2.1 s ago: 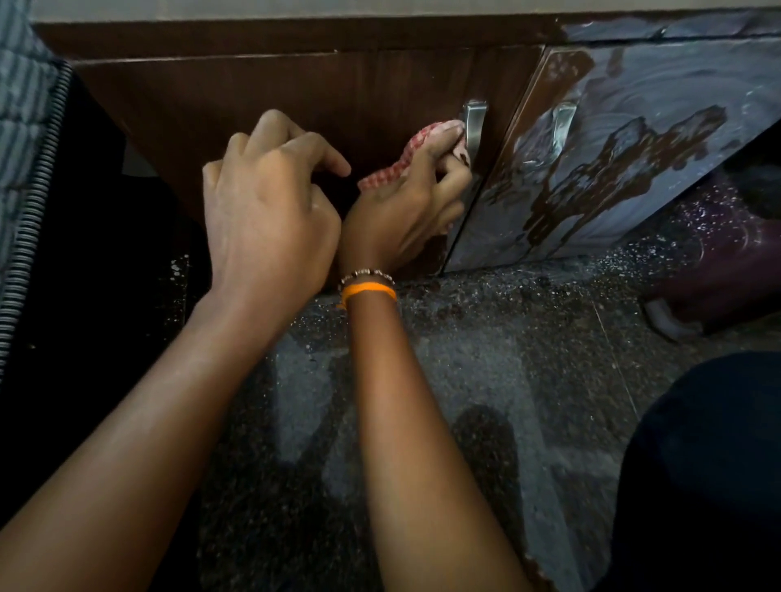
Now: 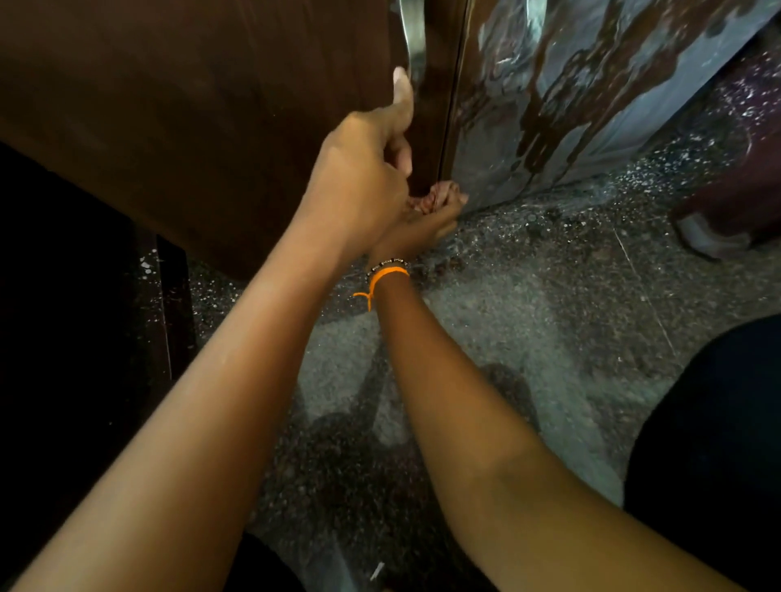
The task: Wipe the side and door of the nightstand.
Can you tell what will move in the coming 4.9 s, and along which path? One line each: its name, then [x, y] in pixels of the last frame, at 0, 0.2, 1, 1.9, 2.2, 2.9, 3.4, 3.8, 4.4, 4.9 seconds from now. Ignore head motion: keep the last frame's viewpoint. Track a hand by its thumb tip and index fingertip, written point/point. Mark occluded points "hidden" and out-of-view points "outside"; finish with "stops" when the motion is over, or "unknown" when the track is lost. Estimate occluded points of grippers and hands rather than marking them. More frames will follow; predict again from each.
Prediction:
red checkered rag: hidden hidden outside [442, 109] outside outside outside outside outside outside

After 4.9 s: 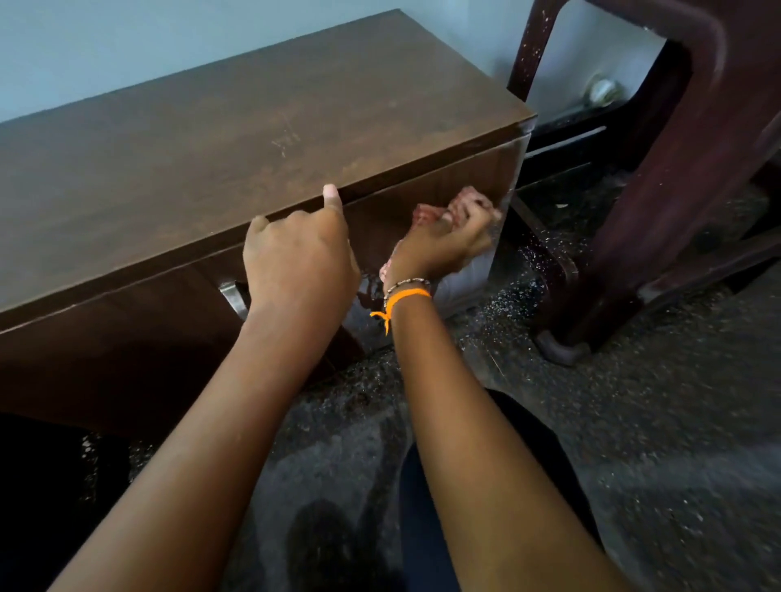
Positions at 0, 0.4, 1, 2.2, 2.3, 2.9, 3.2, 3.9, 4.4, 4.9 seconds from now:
red checkered rag: [439, 217] [494, 202] [506, 157] [481, 171] [499, 158] [421, 230] [360, 264] [354, 276] [348, 317] [273, 295]
left hand: [333, 228]/[325, 171] [397, 243]/[404, 151] [385, 247]/[385, 172] [408, 253]/[383, 155] [401, 255]/[374, 155] [346, 277]/[356, 211] [320, 326]/[324, 269] [318, 324]/[301, 261] [291, 332]/[308, 273] [141, 337]/[185, 322]
right hand: [451, 225]/[462, 199] [505, 208]/[518, 185] [506, 171]/[513, 149] [478, 188]/[507, 141] [499, 176]/[532, 127] [426, 239]/[454, 213] [359, 281]/[363, 243] [349, 300]/[338, 289] [348, 330]/[341, 313] [259, 302]/[292, 281]

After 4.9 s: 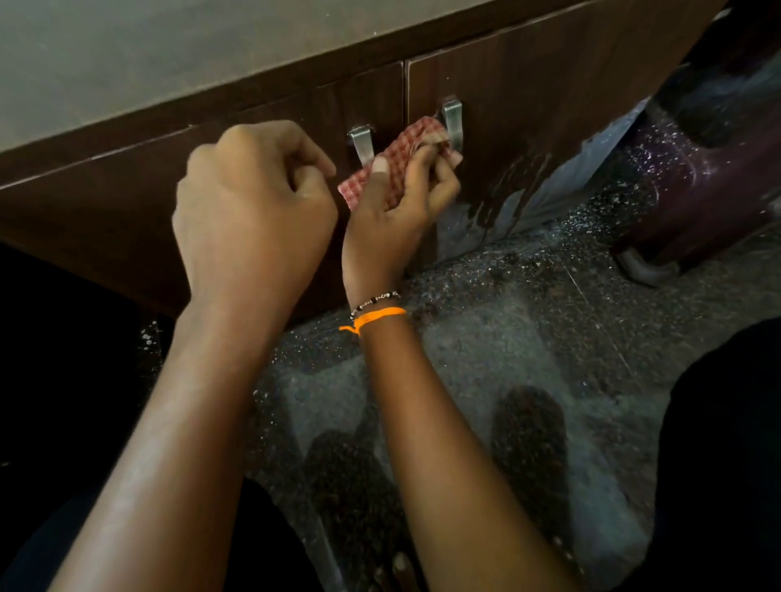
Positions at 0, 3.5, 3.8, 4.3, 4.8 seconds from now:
red checkered rag: [399, 159] [465, 245] [455, 247] [502, 215] [482, 193]
left hand: [294, 169]/[335, 162] [432, 202]/[466, 125] [417, 209]/[470, 121] [424, 201]/[469, 112] [460, 185]/[477, 112]
right hand: [387, 163]/[420, 144] [449, 252]/[464, 249] [454, 247]/[489, 228] [485, 225]/[507, 215] [464, 196]/[499, 186]

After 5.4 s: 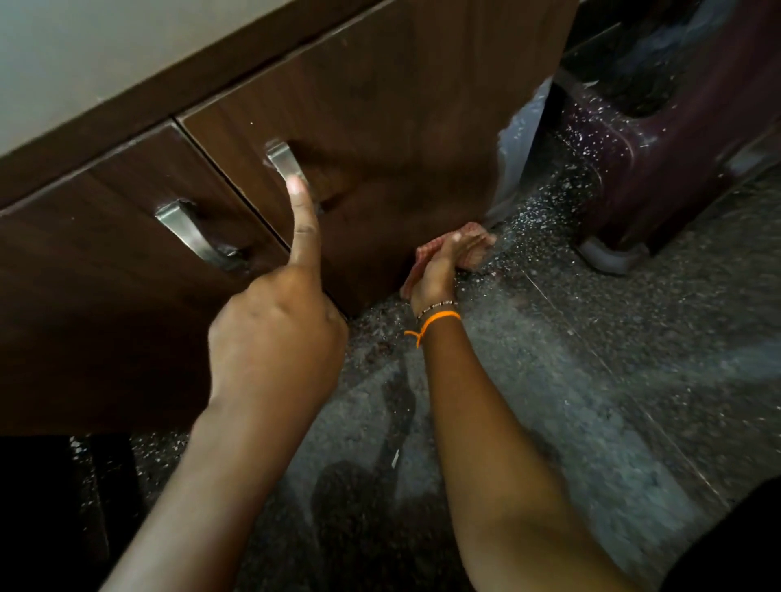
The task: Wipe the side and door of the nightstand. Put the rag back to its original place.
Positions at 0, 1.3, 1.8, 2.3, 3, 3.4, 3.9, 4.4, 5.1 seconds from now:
red checkered rag: [445, 250] [372, 293] [348, 244] [380, 297] [264, 295] [333, 322] [291, 378] hidden hidden
left hand: [312, 281]/[297, 158] [351, 313]/[341, 225] [285, 334]/[276, 256] [313, 363]/[319, 292] [221, 421]/[251, 418] [255, 393]/[273, 351] [199, 376]/[258, 409] unknown
right hand: [444, 226]/[446, 234] [338, 312]/[378, 278] [304, 274]/[332, 239] [363, 316]/[403, 289] [243, 323]/[235, 304] [339, 354]/[315, 336] [279, 242]/[262, 310] unknown

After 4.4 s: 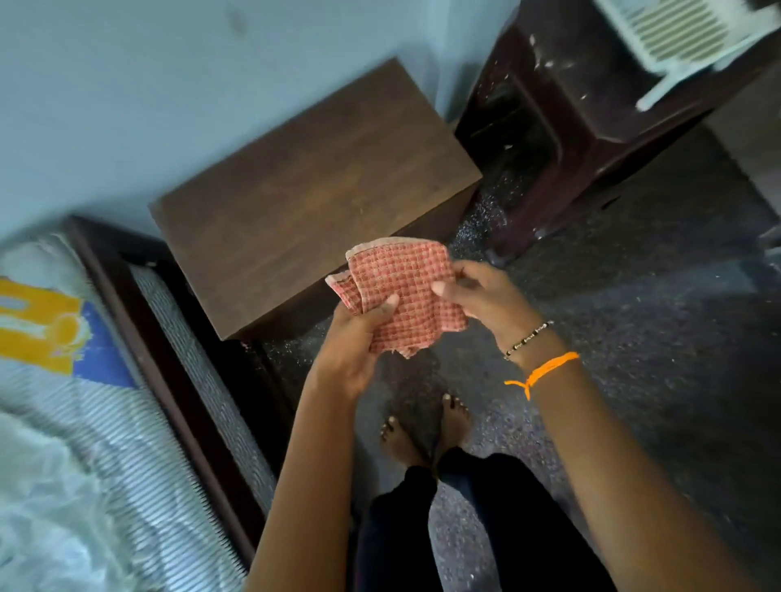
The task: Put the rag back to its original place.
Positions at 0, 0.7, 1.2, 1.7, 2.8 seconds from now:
red checkered rag: [400, 293] [511, 241] [479, 99] [524, 29] [696, 3]
left hand: [397, 300]/[402, 279] [465, 176]/[523, 194] [443, 41]/[474, 80] [504, 12]/[510, 34] [667, 33]/[671, 29]
right hand: [428, 285]/[427, 278] [522, 225]/[485, 144] outside outside [729, 8]/outside

